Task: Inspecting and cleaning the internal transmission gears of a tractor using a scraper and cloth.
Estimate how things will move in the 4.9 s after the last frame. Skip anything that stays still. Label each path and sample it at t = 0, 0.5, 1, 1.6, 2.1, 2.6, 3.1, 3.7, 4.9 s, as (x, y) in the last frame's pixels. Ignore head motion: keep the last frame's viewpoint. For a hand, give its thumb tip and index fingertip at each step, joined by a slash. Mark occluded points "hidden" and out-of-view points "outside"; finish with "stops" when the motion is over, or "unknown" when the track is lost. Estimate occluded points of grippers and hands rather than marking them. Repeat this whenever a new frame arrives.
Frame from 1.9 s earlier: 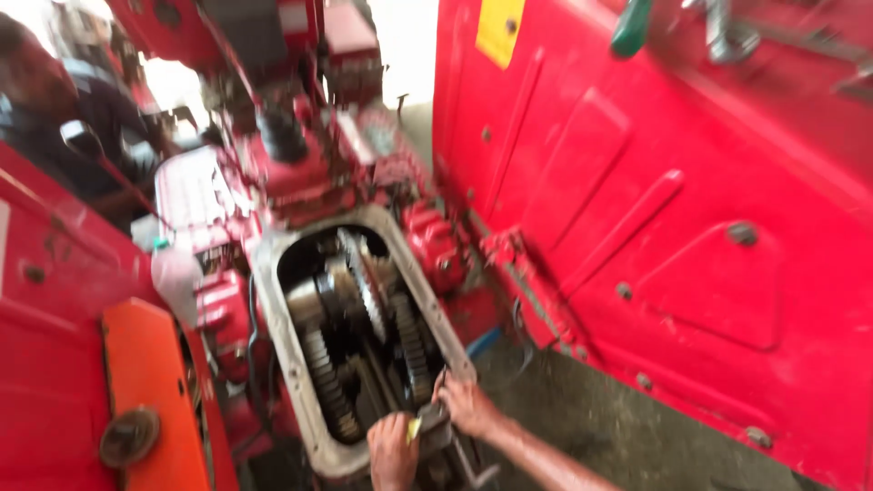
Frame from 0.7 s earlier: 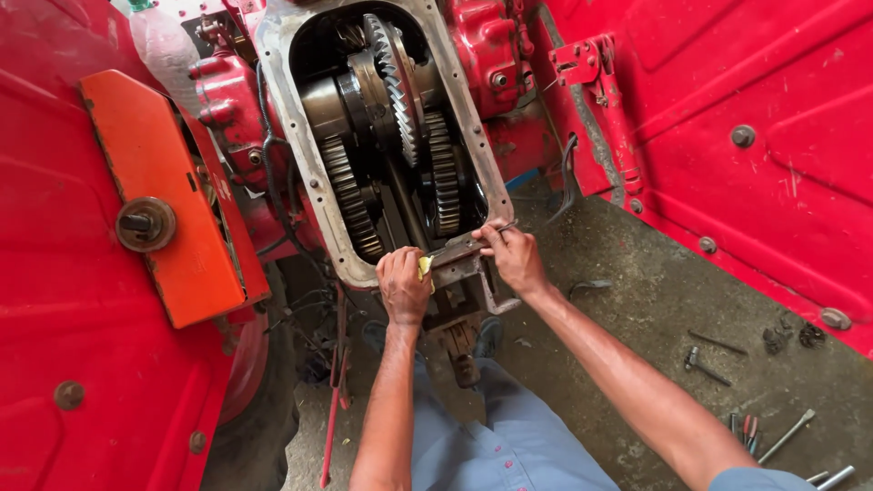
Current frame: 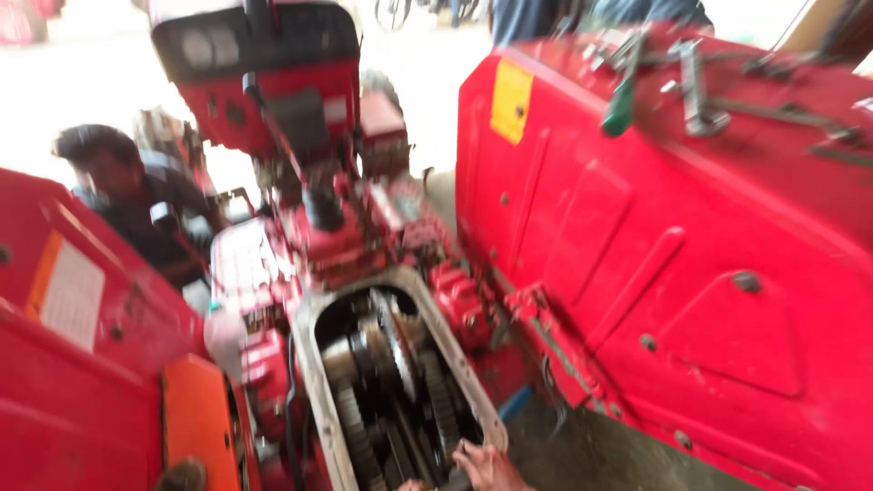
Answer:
small yellow cloth: hidden hidden hidden outside (343, 483) (345, 475) (343, 476) (342, 475) (334, 479)
thin metal scraper: (502, 436) (513, 428) (498, 441) (471, 466) (409, 470) (355, 474) (377, 465) (371, 442) (384, 449)
right hand: (464, 459)/(459, 450) (511, 408)/(503, 413) (495, 469)/(489, 479) (467, 460)/(459, 464) (365, 489)/(364, 486) (354, 481)/(354, 479) (369, 462)/(367, 467) (361, 449)/(358, 455) (371, 458)/(366, 464)

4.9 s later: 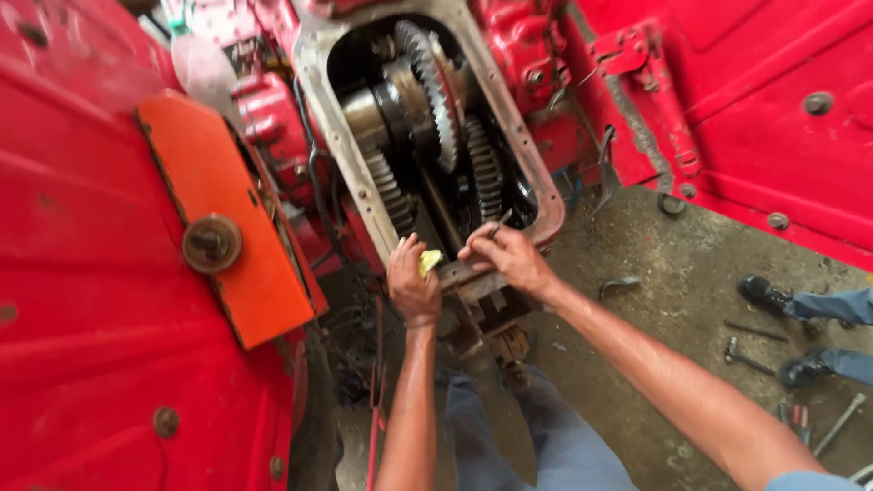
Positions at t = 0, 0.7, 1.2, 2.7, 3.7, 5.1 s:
small yellow cloth: (430, 261) (457, 252) (525, 308) (562, 281) (536, 213) (536, 216)
thin metal scraper: (488, 233) hidden hidden (673, 239) hidden (557, 209)
left hand: (426, 264)/(422, 245) (463, 254)/(466, 237) (535, 305)/(525, 274) (567, 273)/(562, 258) (536, 211)/(532, 211) (534, 215)/(529, 216)
right hand: (474, 242)/(467, 247) (468, 257)/(460, 256) (543, 281)/(532, 278) (673, 241)/(668, 237) (575, 231)/(566, 220) (558, 212)/(552, 212)

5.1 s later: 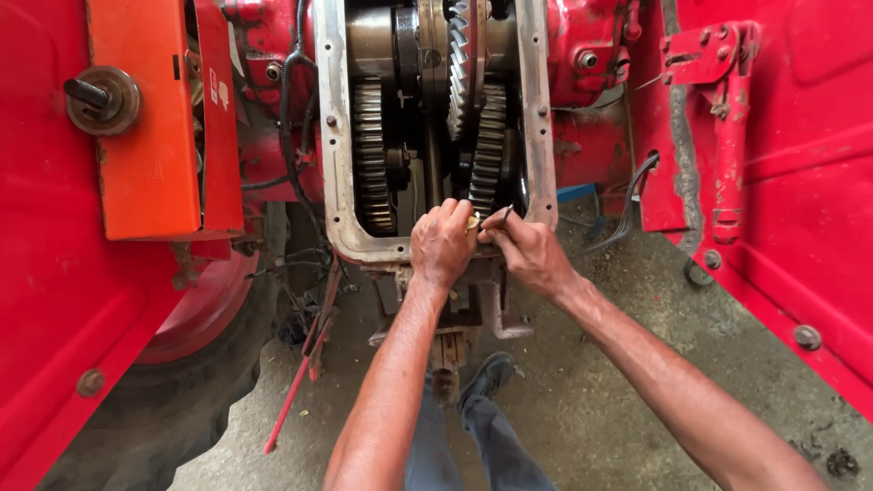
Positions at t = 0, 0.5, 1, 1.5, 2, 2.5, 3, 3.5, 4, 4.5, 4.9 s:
left hand: (473, 219)/(466, 217) (474, 216)/(467, 213) (478, 214)/(469, 213) (479, 213)/(471, 211) (478, 215)/(468, 213) (476, 215)/(470, 214) (473, 212)/(466, 212) (471, 210)/(467, 208) (473, 214)/(468, 211) (479, 203)/(477, 190) (474, 212)/(471, 203)
right hand: (496, 226)/(490, 224) (510, 236)/(500, 227) (495, 255)/(486, 241) (499, 257)/(484, 264) (493, 204)/(487, 228) (542, 180)/(527, 207) (519, 222)/(512, 239) (558, 166)/(544, 192) (568, 199)/(546, 218) (485, 187)/(482, 202) (514, 195)/(503, 216)

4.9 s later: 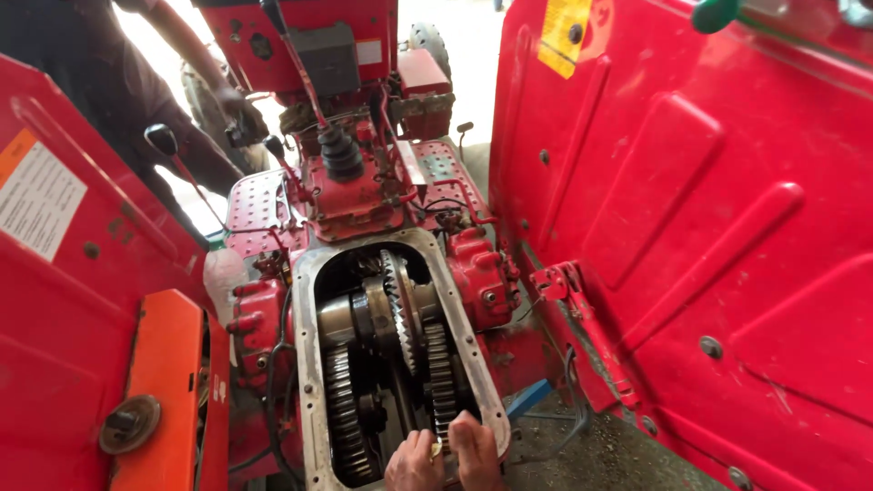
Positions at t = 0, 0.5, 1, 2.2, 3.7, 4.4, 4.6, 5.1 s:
thin metal scraper: hidden hidden hidden (468, 470) hidden (466, 467) (454, 454) (469, 454)
left hand: (437, 447)/(431, 439) (441, 446)/(431, 445) (440, 448)/(432, 441) (437, 456)/(430, 457) stops
right hand: (456, 420)/(456, 442) (443, 462)/(442, 467) (451, 466)/(445, 459) (467, 467)/(456, 461) (462, 475)/(459, 467) (475, 465)/(465, 463) (461, 451)/(458, 457) (464, 460)/(460, 459)

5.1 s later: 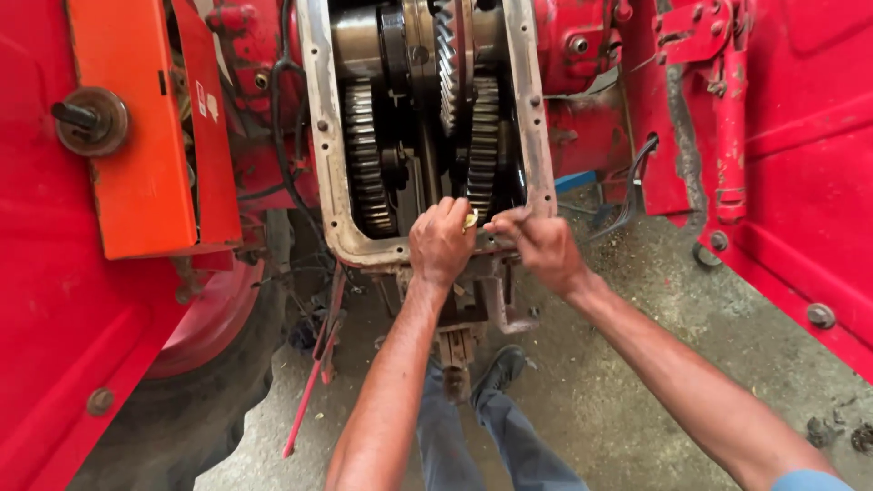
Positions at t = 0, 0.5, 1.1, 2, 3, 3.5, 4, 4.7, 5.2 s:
small yellow cloth: (469, 220) (465, 217) (468, 224) (474, 233) (476, 238) (473, 233) (474, 237) (552, 242) (528, 200)
thin metal scraper: (507, 222) (534, 175) (531, 186) (504, 228) (538, 205) (499, 216) (597, 234) (703, 246) (599, 178)
left hand: (471, 217)/(464, 215) (468, 216)/(460, 214) (469, 218)/(463, 214) (475, 233)/(486, 222) (472, 238)/(482, 226) (473, 233)/(481, 222) (475, 234)/(487, 218) (557, 245)/(580, 215) (522, 207)/(531, 192)
right hand: (501, 227)/(494, 224) (522, 179)/(511, 189) (514, 186)/(505, 192) (501, 232)/(493, 224) (520, 204)/(506, 207) (496, 216)/(489, 220) (593, 226)/(574, 230) (701, 232)/(669, 227) (587, 170)/(574, 168)

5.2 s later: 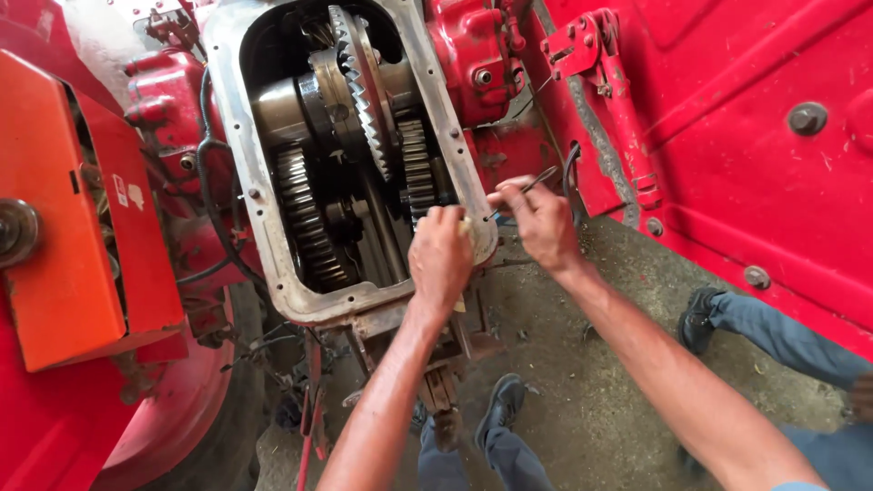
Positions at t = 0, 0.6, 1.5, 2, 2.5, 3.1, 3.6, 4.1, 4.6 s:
small yellow cloth: (465, 226) (466, 223) (467, 229) (463, 227) (466, 226) (465, 228) (465, 231) (466, 233) (480, 212)
thin metal scraper: (521, 192) (492, 191) (481, 207) (501, 185) (521, 176) (479, 211) (493, 191) (509, 190) (578, 204)
left hand: (461, 234)/(466, 219) (463, 226)/(458, 224) (463, 229)/(457, 228) (463, 228)/(456, 227) (463, 228)/(457, 226) (462, 232)/(457, 229) (463, 236)/(456, 233) (463, 233)/(455, 232) (472, 214)/(476, 192)
right hand: (508, 188)/(498, 189) (484, 190)/(480, 194) (486, 196)/(478, 200) (491, 190)/(486, 192) (503, 180)/(494, 187) (479, 210)/(474, 208) (483, 192)/(476, 197) (505, 182)/(495, 189) (565, 200)/(548, 208)

